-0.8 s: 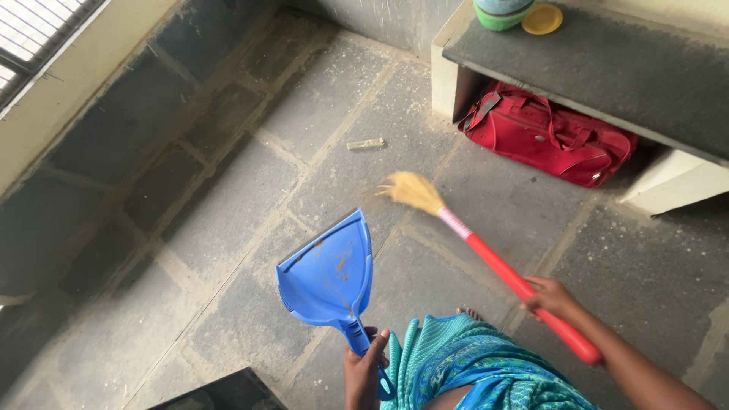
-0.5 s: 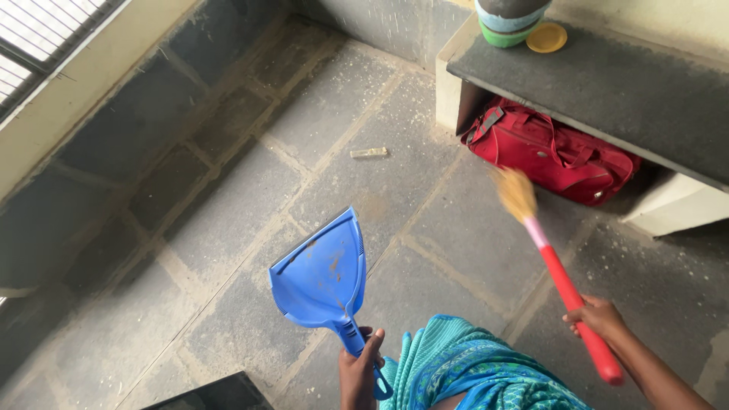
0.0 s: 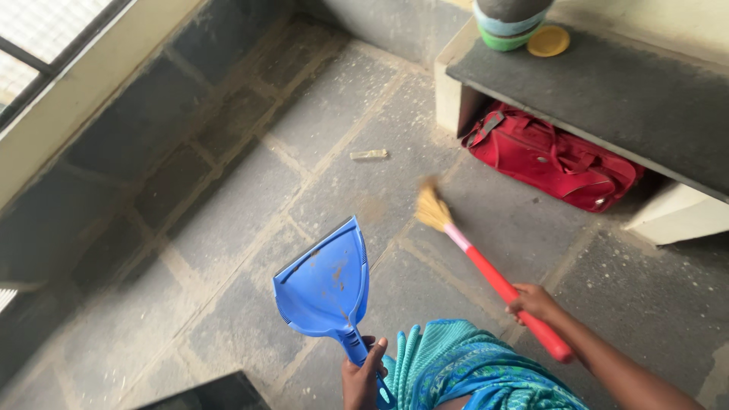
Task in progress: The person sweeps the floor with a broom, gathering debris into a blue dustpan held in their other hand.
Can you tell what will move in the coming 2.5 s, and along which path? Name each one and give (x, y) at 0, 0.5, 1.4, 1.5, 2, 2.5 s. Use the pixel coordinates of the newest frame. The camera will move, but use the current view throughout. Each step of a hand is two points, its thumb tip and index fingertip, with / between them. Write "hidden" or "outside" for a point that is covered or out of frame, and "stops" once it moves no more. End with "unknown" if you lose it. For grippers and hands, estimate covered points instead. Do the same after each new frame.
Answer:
blue plastic dustpan: (328, 289) (342, 273) (349, 273) (346, 274) (330, 276) (323, 264)
grass broom with red handle: (476, 257) (469, 264) outside outside (495, 247) (627, 214)
left hand: (382, 343)/(374, 341) (382, 346)/(375, 339) (397, 342)/(388, 336) (399, 343)/(390, 336) (384, 336)/(373, 332) (376, 319)/(367, 316)
right hand: (507, 307)/(502, 293) (496, 360)/(502, 357) outside outside (512, 292)/(507, 255) (612, 266)/(635, 223)

